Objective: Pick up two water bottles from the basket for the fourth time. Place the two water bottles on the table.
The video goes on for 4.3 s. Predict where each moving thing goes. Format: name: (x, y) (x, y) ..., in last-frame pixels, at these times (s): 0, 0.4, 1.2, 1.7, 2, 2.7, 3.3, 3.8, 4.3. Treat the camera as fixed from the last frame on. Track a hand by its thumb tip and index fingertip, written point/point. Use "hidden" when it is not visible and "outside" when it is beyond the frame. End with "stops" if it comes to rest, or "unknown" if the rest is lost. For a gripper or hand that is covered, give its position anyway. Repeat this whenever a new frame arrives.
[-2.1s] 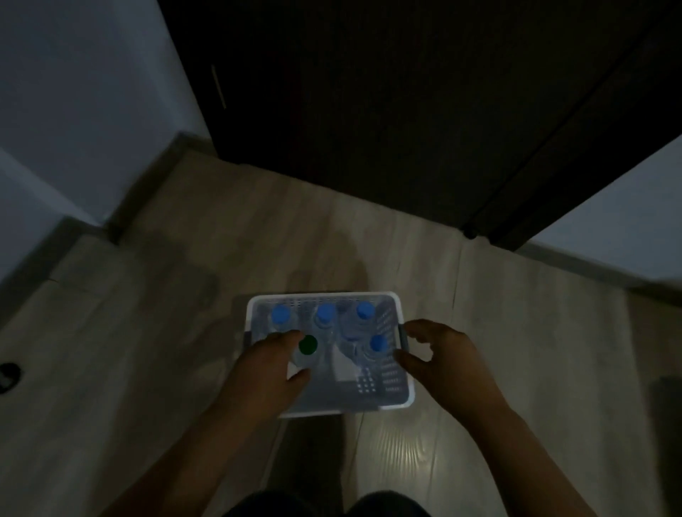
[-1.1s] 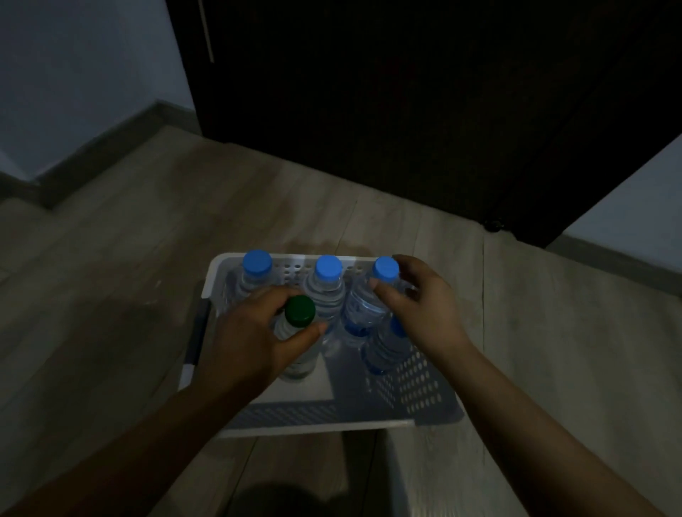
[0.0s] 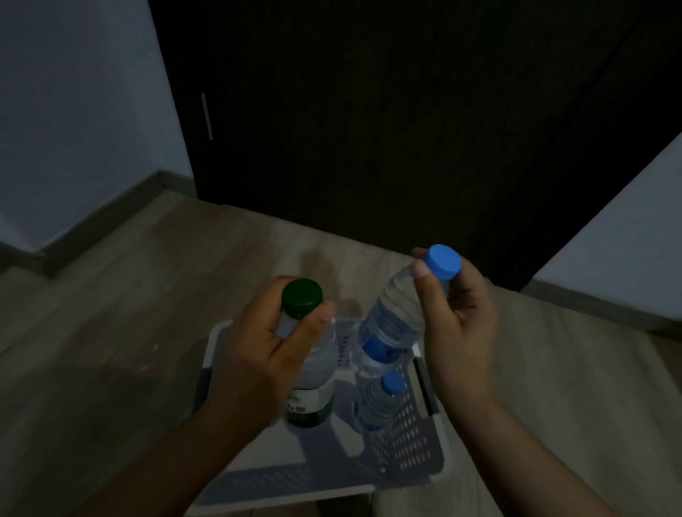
green-capped water bottle: (309, 360) (331, 138) hidden hidden hidden hidden hidden hidden hidden
blue-capped water bottle: (400, 314) (484, 128) hidden hidden hidden hidden hidden hidden hidden
left hand: (325, 305)/(325, 312) outside/(365, 46) unknown
right hand: (422, 267)/(418, 251) outside unknown

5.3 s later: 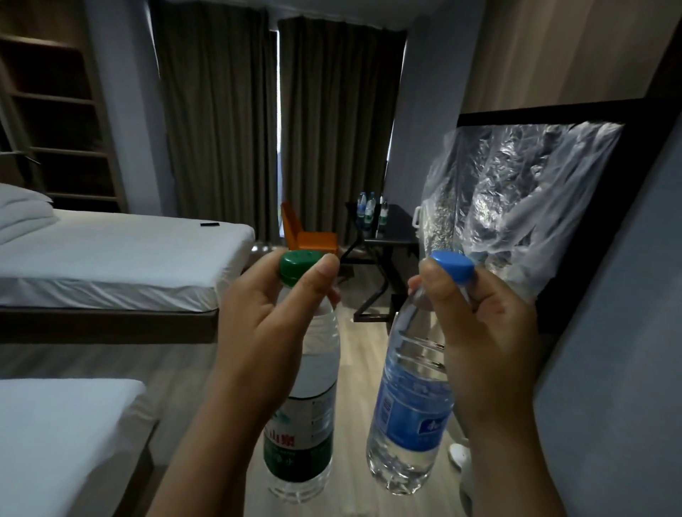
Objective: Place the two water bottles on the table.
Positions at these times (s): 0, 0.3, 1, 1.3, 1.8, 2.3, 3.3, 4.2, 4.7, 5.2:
green-capped water bottle: (304, 379) (289, 327) (334, 237) (324, 219) (306, 196) (330, 183) (340, 174) (357, 183) (353, 187) (357, 193)
blue-capped water bottle: (418, 377) (370, 323) (375, 234) (358, 220) (334, 198) (352, 184) (355, 176) (371, 183) (365, 190) (370, 200)
left hand: (329, 263)/(337, 282) (301, 235)/(313, 258) (344, 185)/(345, 201) (330, 177)/(333, 191) (312, 165)/(315, 177) (335, 158)/(336, 166) (345, 158)/(345, 164) (360, 172)/(359, 176) (358, 184)/(358, 184) (361, 190)/(360, 191)
right hand: (437, 264)/(417, 272) (376, 236)/(369, 243) (374, 188)/(372, 193) (357, 182)/(356, 187) (336, 169)/(336, 175) (353, 161)/(352, 165) (357, 160)/(357, 161) (369, 172)/(371, 172) (364, 181)/(366, 180) (368, 191)/(371, 192)

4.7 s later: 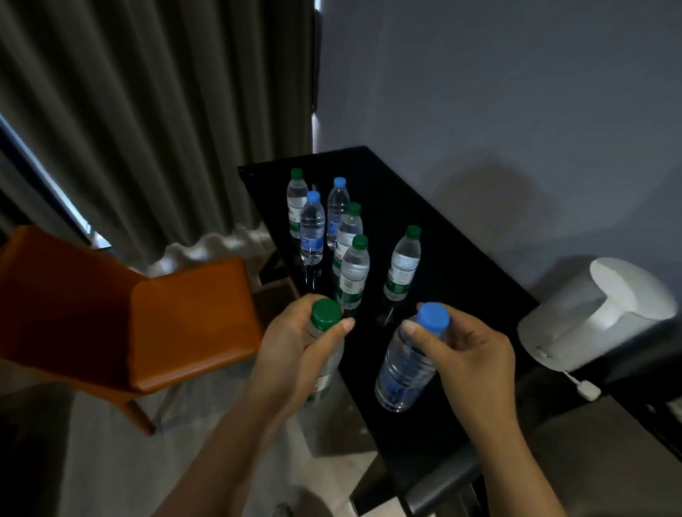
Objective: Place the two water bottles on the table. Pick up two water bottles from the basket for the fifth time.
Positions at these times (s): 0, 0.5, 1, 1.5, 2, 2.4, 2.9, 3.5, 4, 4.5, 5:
green-capped water bottle: (323, 354) (321, 293) (322, 250) (328, 243) (327, 241) (328, 241) (327, 242) (321, 237) (315, 231) hidden hidden
blue-capped water bottle: (408, 361) (391, 318) (392, 289) (384, 291) (380, 292) (381, 288) (385, 290) (387, 293) (387, 293) (387, 293) hidden
left hand: (350, 320)/(345, 317) (338, 269)/(333, 267) (335, 229)/(327, 231) (337, 233)/(336, 227) (337, 228)/(335, 225) (338, 228)/(335, 225) (338, 230)/(333, 228) (367, 225)/(377, 216) (403, 356)/(433, 350) outside outside
right hand: (411, 331)/(419, 307) (386, 285)/(392, 272) (389, 261)/(395, 246) (380, 264)/(386, 249) (378, 266)/(386, 252) (380, 262)/(387, 249) (384, 264)/(394, 256) (389, 302)/(417, 305) (367, 457)/(402, 466) outside outside

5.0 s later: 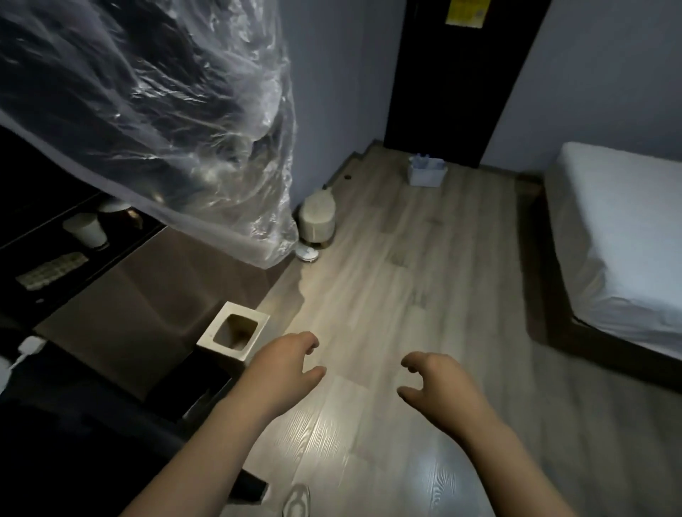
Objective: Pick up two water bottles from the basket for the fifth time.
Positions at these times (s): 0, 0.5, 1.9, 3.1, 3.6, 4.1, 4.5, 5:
left hand: (328, 361)/(321, 336) (361, 268)/(360, 254) (433, 114)/(431, 112) (453, 79)/(451, 79) (453, 74)/(451, 74) (456, 68)/(455, 69) (447, 71)/(445, 72) (436, 79)/(434, 79)
right hand: (399, 383)/(399, 355) (424, 288)/(431, 272) (466, 121)/(470, 115) (473, 85)/(474, 83) (470, 80)/(471, 78) (474, 74)/(474, 73) (465, 77)/(464, 77) (454, 80)/(454, 82)

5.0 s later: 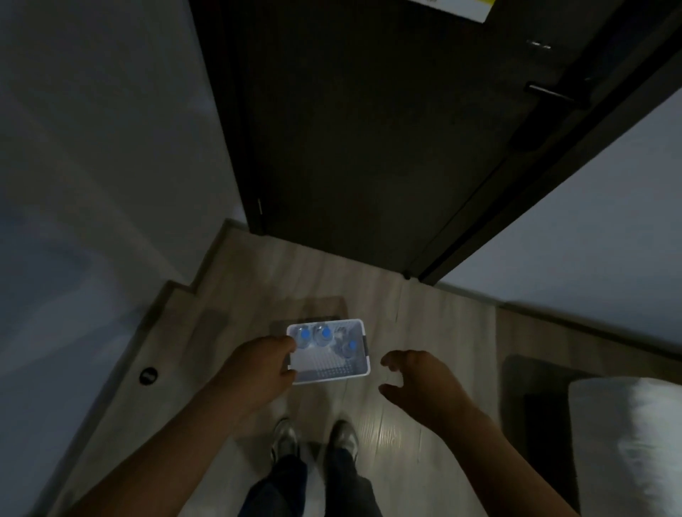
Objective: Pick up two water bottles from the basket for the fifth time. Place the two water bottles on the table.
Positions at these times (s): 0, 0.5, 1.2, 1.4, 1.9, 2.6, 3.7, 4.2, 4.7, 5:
blue-capped water bottle: (304, 337) (304, 337) (304, 337) (304, 337) (304, 334) (304, 337) (309, 291) (320, 218) outside hidden
blue-capped water bottle: (323, 336) (323, 336) (323, 336) (323, 336) (324, 334) (324, 336) (344, 287) (403, 205) hidden hidden
left hand: (296, 363)/(288, 360) (301, 344)/(295, 345) (307, 343)/(302, 325) (307, 342)/(302, 324) (310, 338)/(308, 328) (308, 336)/(307, 332) (314, 272)/(315, 269) (330, 155)/(333, 154) unknown
right hand: (377, 384)/(377, 356) (356, 339)/(357, 327) (328, 339)/(329, 326) (325, 341)/(326, 326) (322, 337)/(322, 326) (323, 336)/(323, 329) (346, 269)/(344, 268) (427, 147)/(425, 142) unknown

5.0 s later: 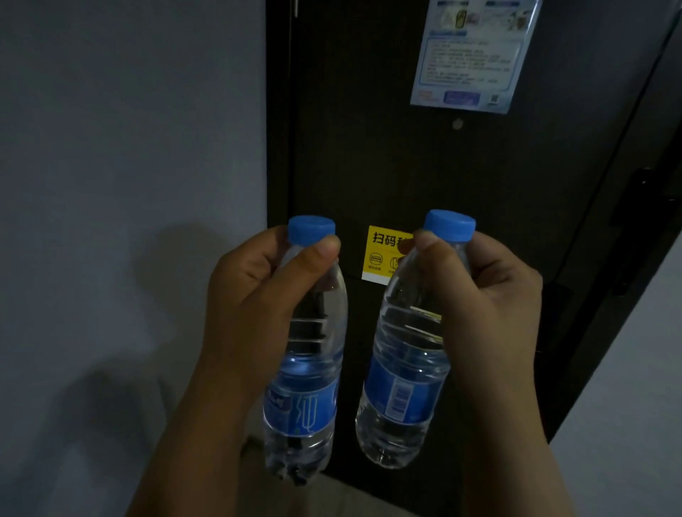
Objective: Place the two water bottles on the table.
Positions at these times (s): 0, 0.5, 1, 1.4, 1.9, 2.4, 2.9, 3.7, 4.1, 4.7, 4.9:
blue-capped water bottle: (306, 352) (358, 373) hidden hidden hidden hidden hidden hidden hidden hidden hidden
blue-capped water bottle: (410, 343) (453, 331) (353, 511) hidden hidden hidden hidden hidden hidden hidden hidden
left hand: (325, 245)/(339, 247) (350, 255)/(356, 256) unknown
right hand: (421, 238)/(415, 247) (442, 230)/(437, 234) (272, 355)/(269, 374) unknown

